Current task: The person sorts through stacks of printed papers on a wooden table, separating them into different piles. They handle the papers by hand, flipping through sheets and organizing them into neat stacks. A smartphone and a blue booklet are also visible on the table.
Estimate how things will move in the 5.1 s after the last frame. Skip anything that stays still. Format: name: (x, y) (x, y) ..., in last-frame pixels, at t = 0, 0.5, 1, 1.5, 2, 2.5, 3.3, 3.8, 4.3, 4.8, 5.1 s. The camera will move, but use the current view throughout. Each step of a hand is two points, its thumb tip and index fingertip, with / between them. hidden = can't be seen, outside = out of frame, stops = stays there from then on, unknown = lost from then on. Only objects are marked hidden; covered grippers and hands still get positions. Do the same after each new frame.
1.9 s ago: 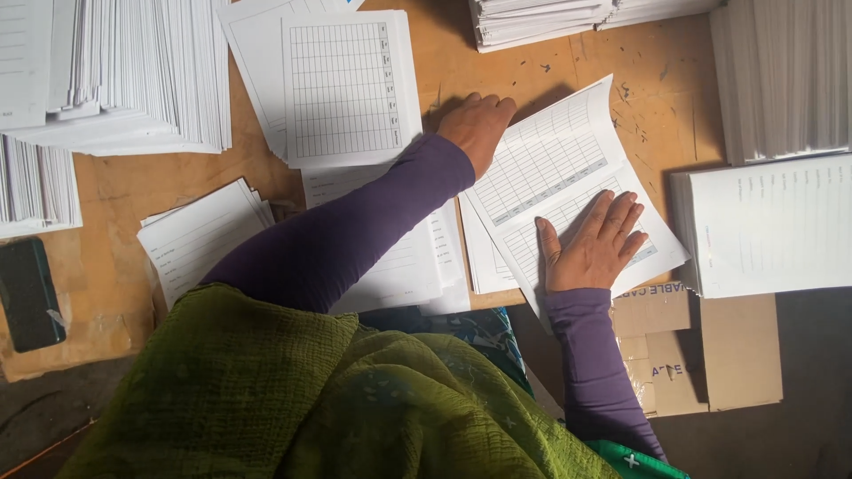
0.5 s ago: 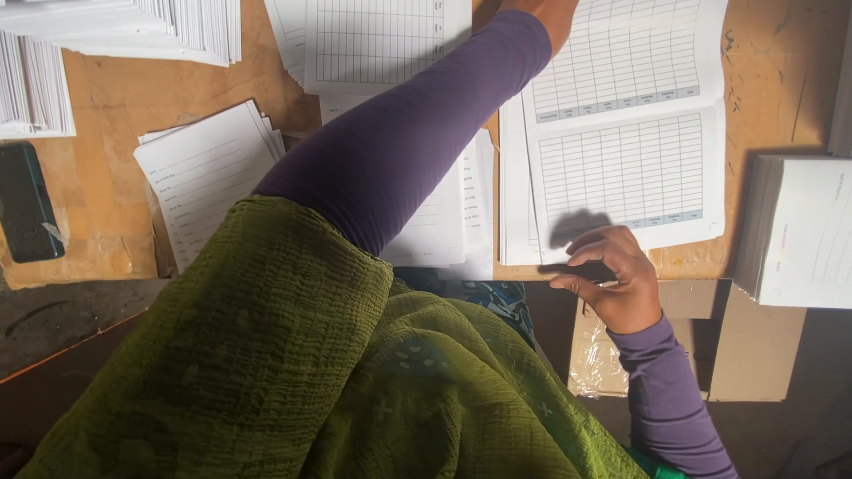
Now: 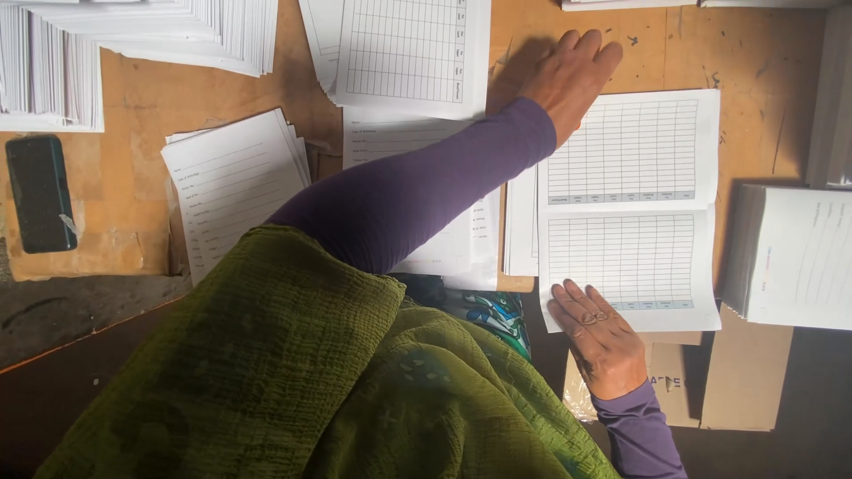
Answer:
folded printed sheet with lined form cover and tables inside: (630, 209) (617, 220) (617, 181) (603, 153) (598, 150) (601, 145) (618, 145) (624, 148) (629, 147) (622, 154) (633, 152)
left hand: (558, 99)/(589, 86) (530, 202)/(562, 147) (525, 206)/(538, 171) (520, 194)/(541, 151) (522, 197)/(559, 144) (526, 199)/(558, 142) (528, 203)/(563, 147) (526, 200)/(565, 149) (530, 206)/(566, 151) (535, 206)/(567, 155) (536, 213)/(569, 153)
right hand: (566, 325)/(551, 306) (559, 334)/(542, 315) (591, 229)/(598, 230) (556, 116)/(563, 104) (554, 113)/(563, 100) (550, 109)/(561, 100) (557, 217)/(544, 203) (539, 236)/(532, 219) (605, 227)/(602, 214) (671, 229)/(672, 216) (555, 228)/(557, 214)

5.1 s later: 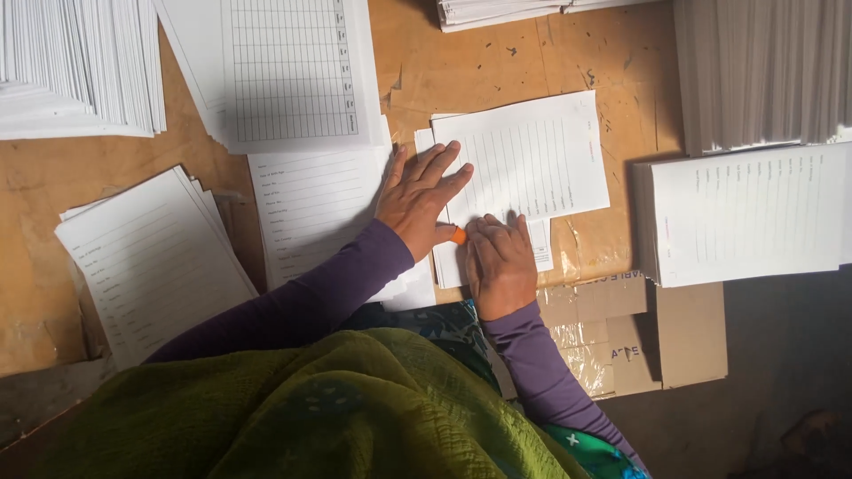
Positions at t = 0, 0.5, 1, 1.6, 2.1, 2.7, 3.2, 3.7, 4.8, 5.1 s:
folded printed sheet with lined form cover and tables inside: (522, 160) (515, 162) (504, 164) (511, 165) (524, 166) (511, 171) (502, 172) (522, 174) (530, 176) (555, 173)
left hand: (453, 230)/(469, 169) (449, 220)/(466, 173) (437, 189)/(452, 176) (441, 195)/(451, 173) (452, 216)/(455, 172) (443, 197)/(454, 174) (443, 201)/(453, 177) (452, 232)/(458, 175) (392, 221)/(414, 185) (266, 151)/(273, 111)
right hand: (469, 242)/(468, 228) (577, 228)/(574, 220) (473, 190)/(499, 145) (499, 138)/(557, 98) (514, 239)/(508, 225) (537, 244)/(514, 225) (460, 247)/(447, 250) (550, 234)/(531, 222) (603, 194)/(626, 186) (603, 226)/(618, 226)

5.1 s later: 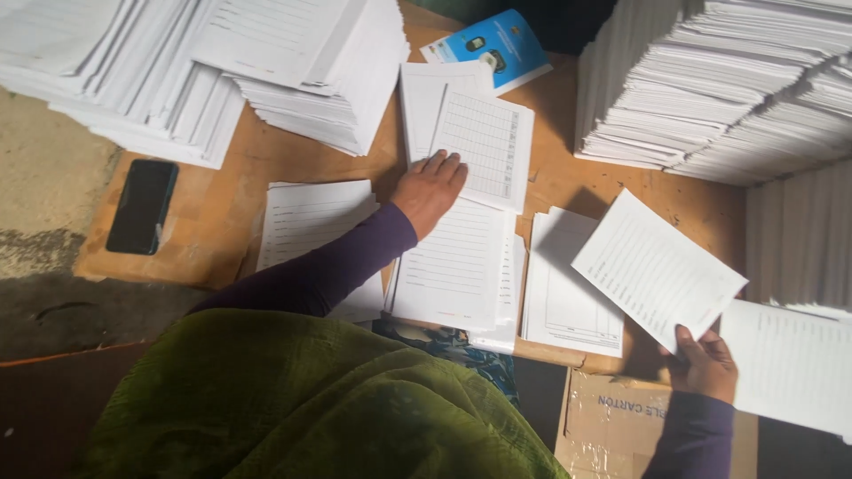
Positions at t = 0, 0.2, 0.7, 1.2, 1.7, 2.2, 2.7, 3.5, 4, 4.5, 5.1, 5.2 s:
folded printed sheet with lined form cover and tables inside: (659, 269) (652, 295) (566, 317) (566, 317) (561, 305) (567, 314) (572, 310) (519, 259) (508, 253) (574, 317) (645, 336) (670, 330)
folded paper insert with table and box print: (482, 146) (481, 142) (559, 168) (675, 348) (757, 409) (758, 409) (753, 421) (580, 326) (559, 307) hidden hidden hidden
left hand: (444, 188)/(464, 164) (451, 176)/(466, 160) (464, 135)/(497, 127) (589, 263)/(595, 241) (521, 355)/(546, 348) (531, 361)/(544, 355) (576, 400)/(590, 371) (463, 269)/(484, 255) (456, 268)/(479, 255) (500, 382)/(545, 320) (554, 276)/(578, 268) (582, 270)/(595, 259)
right hand: (678, 333)/(693, 336) (659, 344)/(675, 344) (589, 403)/(603, 406) (676, 421)/(713, 398) (738, 470)/outside (740, 470)/(771, 462) (730, 476)/(761, 469) (603, 371)/(615, 366) (573, 347)/(582, 342) (576, 348)/(581, 345) (711, 424)/(712, 358) (647, 385)/(708, 338)

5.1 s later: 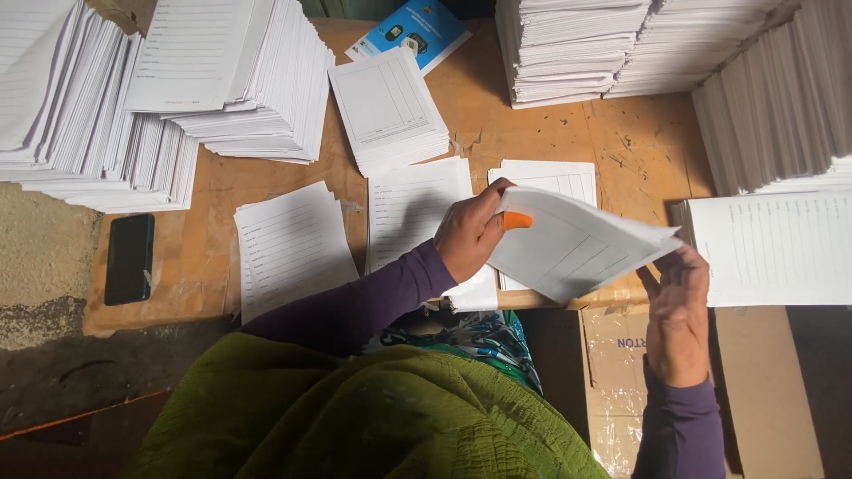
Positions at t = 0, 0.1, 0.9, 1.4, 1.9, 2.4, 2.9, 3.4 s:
folded printed sheet with lined form cover and tables inside: (579, 242) (597, 229) (571, 232) (558, 229) (585, 339) (826, 280) (756, 249) (691, 220)
left hand: (497, 217)/(514, 202) (517, 202)/(524, 188) (518, 230)/(531, 210) (512, 232)/(514, 215) (587, 323)/(570, 319) (463, 239)/(492, 227) (332, 226)/(345, 201) (339, 139)/(344, 144)
right hand: (659, 306)/(657, 249) (597, 289)/(645, 230) (558, 258)/(592, 237) (636, 298)/(633, 303) (608, 351)/(587, 324) (785, 321)/(815, 326) unknown

